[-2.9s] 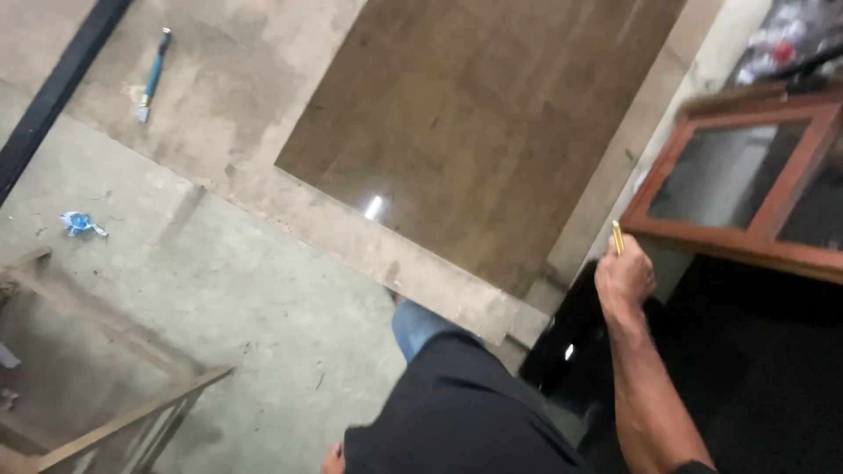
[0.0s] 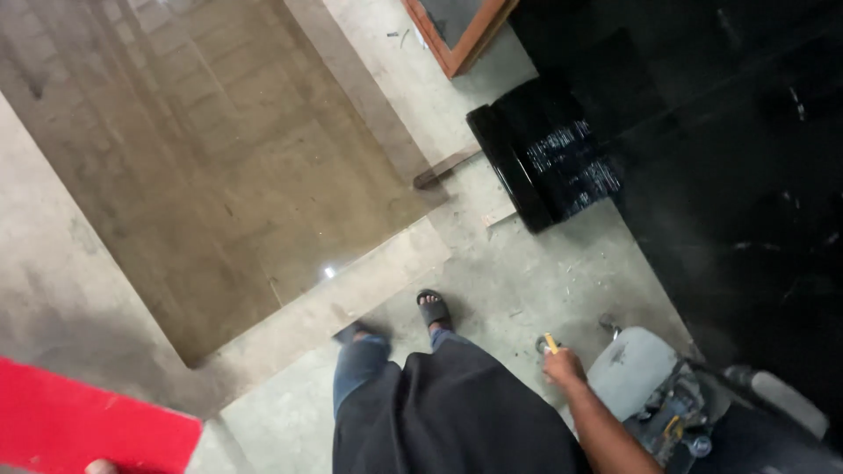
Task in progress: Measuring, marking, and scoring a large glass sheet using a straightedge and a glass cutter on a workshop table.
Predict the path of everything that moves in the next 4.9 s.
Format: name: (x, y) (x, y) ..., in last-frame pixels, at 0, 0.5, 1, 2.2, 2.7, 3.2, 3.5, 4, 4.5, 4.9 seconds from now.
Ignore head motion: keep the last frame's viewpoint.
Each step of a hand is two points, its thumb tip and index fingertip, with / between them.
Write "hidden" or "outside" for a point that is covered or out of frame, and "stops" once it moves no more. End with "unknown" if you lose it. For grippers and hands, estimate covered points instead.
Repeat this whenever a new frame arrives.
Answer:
red straightedge board: hidden (101, 347) (199, 341) (315, 277) (305, 271) (312, 272) (324, 271) stops
brass glass cutter: (553, 346) (565, 302) (595, 219) hidden hidden (471, 48) (430, 102) (411, 83) (419, 58) (421, 47)
right hand: (546, 350)/(546, 359) (555, 305)/(555, 322) (588, 229)/(590, 241) unknown

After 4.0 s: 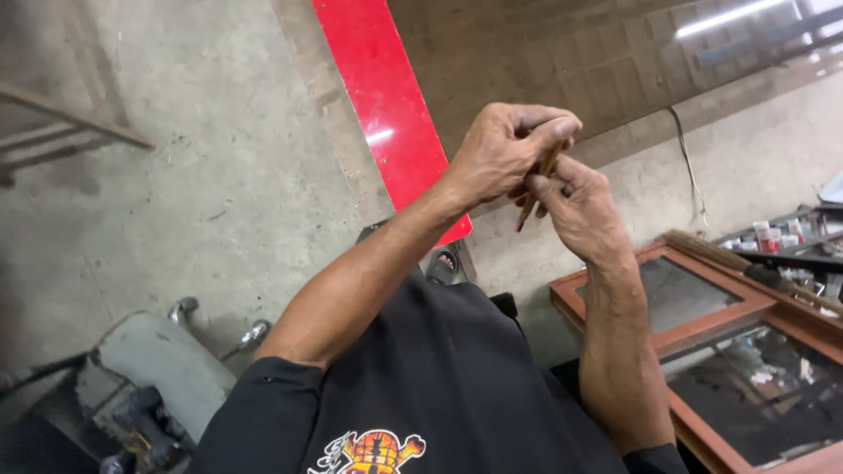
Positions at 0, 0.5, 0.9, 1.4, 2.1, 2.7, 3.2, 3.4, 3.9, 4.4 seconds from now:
red straightedge board: (379, 86) (379, 86) (379, 86) (379, 86) (379, 86) (379, 86) (392, 79) (394, 75) (397, 71) (389, 71)
brass glass cutter: (541, 178) (563, 187) (574, 188) (619, 217) (621, 229) (499, 174) outside outside outside outside
left hand: (571, 131)/(573, 124) (605, 139)/(597, 133) (617, 138)/(604, 144) (453, 131)/(553, 119) (539, 221)/(539, 207) (447, 164)/(446, 145) (418, 117)/(366, 50) (421, 119)/(366, 50) (419, 117)/(365, 48) (413, 115)/(365, 48)
right hand: (528, 176)/(525, 178) (550, 180)/(552, 185) (565, 184)/(557, 185) (586, 219)/(583, 194) (599, 230)/(589, 211) (468, 150)/(445, 150) outside outside outside outside

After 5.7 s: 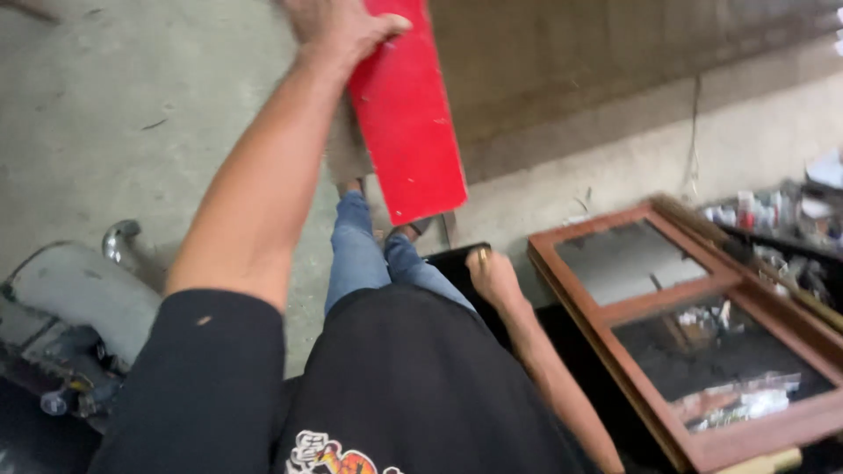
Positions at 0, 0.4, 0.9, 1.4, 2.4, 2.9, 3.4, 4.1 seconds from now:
red straightedge board: (393, 66) (392, 54) (391, 47) (381, 10) (336, 33) (331, 32) (420, 18) (454, 16)
brass glass cutter: (482, 258) (483, 192) (467, 194) (469, 196) (478, 257) (487, 264) (512, 272) (530, 285)
left hand: (406, 21)/outside (480, 169)/(460, 110) (476, 170)/(462, 110) (481, 173)/(457, 112) (391, 177)/(380, 176) (347, 182)/(347, 200) (464, 159)/(403, 111) (488, 85)/(418, 2)
right hand: (473, 258)/(476, 270) (481, 200)/(478, 188) (488, 164)/(463, 175) (490, 170)/(464, 182) (493, 229)/(467, 245) (500, 237)/(477, 253) (527, 246)/(503, 259) (538, 260)/(518, 275)

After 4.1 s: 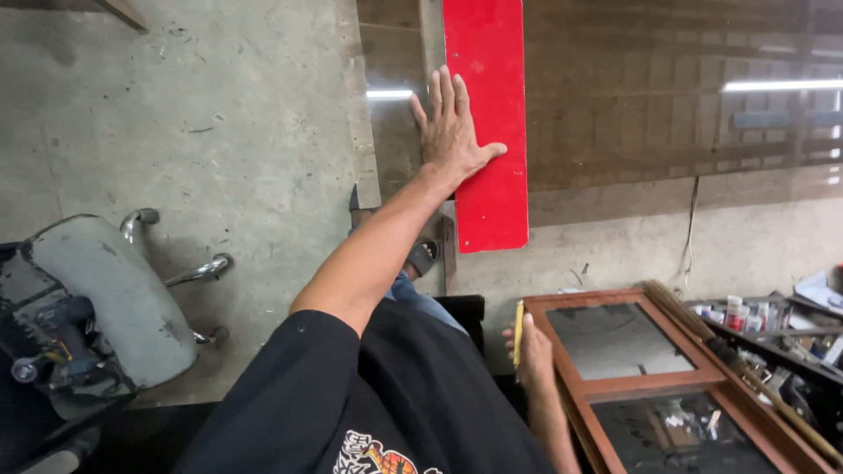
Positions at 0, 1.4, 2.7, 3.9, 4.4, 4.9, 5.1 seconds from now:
red straightedge board: (486, 92) (489, 89) outside (485, 111) (480, 98) (483, 91) (483, 89)
brass glass cutter: (518, 337) (603, 223) hidden (552, 250) (537, 261) (516, 232) (516, 229)
left hand: (506, 151)/(457, 75) (520, 155)/(512, 128) (504, 96)/(496, 8) (499, 88)/(471, 69) (530, 142)/(526, 85) (533, 202)/(538, 143) (534, 203)/(538, 145)
right hand: (528, 314)/(508, 325) (596, 203)/(568, 188) outside (551, 229)/(535, 219) (536, 261)/(524, 270) (535, 215)/(520, 206) (541, 208)/(520, 217)

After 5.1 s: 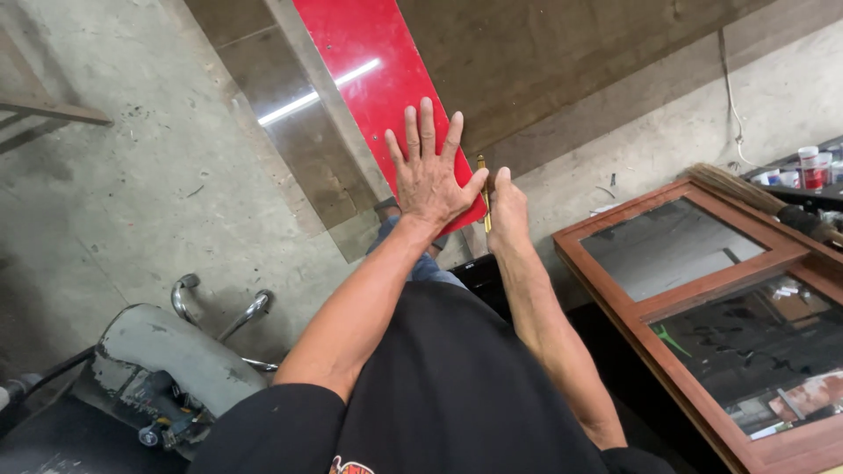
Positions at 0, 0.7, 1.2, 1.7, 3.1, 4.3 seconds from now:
red straightedge board: (377, 79) (369, 73) (371, 102) (329, 115) (407, 51) outside
brass glass cutter: (485, 200) (480, 220) (465, 255) (452, 263) (565, 258) (623, 126)
tinted glass strip: hidden hidden (437, 83) hidden (303, 99) (303, 99)
left hand: (485, 173)/(459, 113) (482, 181)/(450, 124) (398, 180)/(349, 165) (358, 152)/(350, 161) (423, 31)/outside (527, 80)/(537, 83)
right hand: (502, 169)/(485, 185) (482, 183)/(465, 187) (460, 220)/(453, 229) (433, 238)/(438, 241) (551, 250)/(538, 271) (609, 97)/(559, 77)

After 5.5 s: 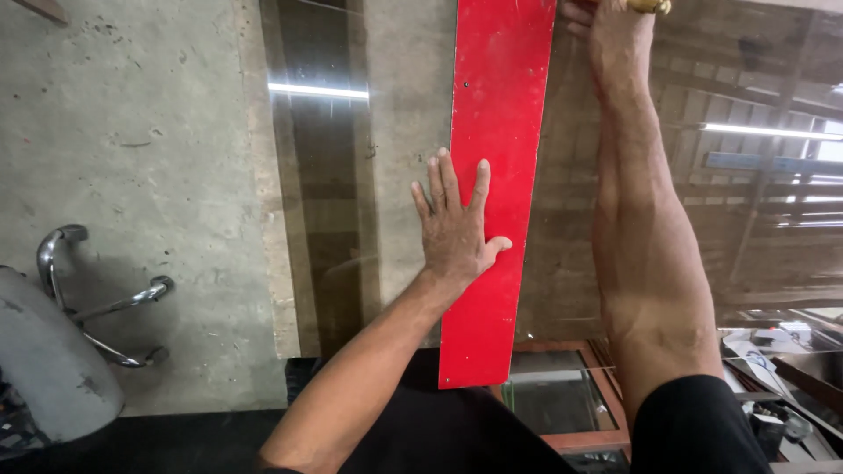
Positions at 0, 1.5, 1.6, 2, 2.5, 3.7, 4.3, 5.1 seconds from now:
red straightedge board: (495, 145) hidden hidden (492, 281) (490, 273) (472, 261) (375, 229) (401, 181)
brass glass cutter: (639, 5) (509, 408) (493, 427) (504, 371) (499, 361) (465, 391) (435, 394) (488, 382)
tinted glass strip: hidden hidden hidden hidden hidden (509, 245) (452, 228) (346, 197)
right hand: outside (504, 396)/(493, 392) (486, 410)/(487, 412) (512, 380)/(494, 366) (529, 345)/(504, 343) (470, 366)/(466, 375) (418, 378)/(421, 387) (484, 388)/(467, 385)

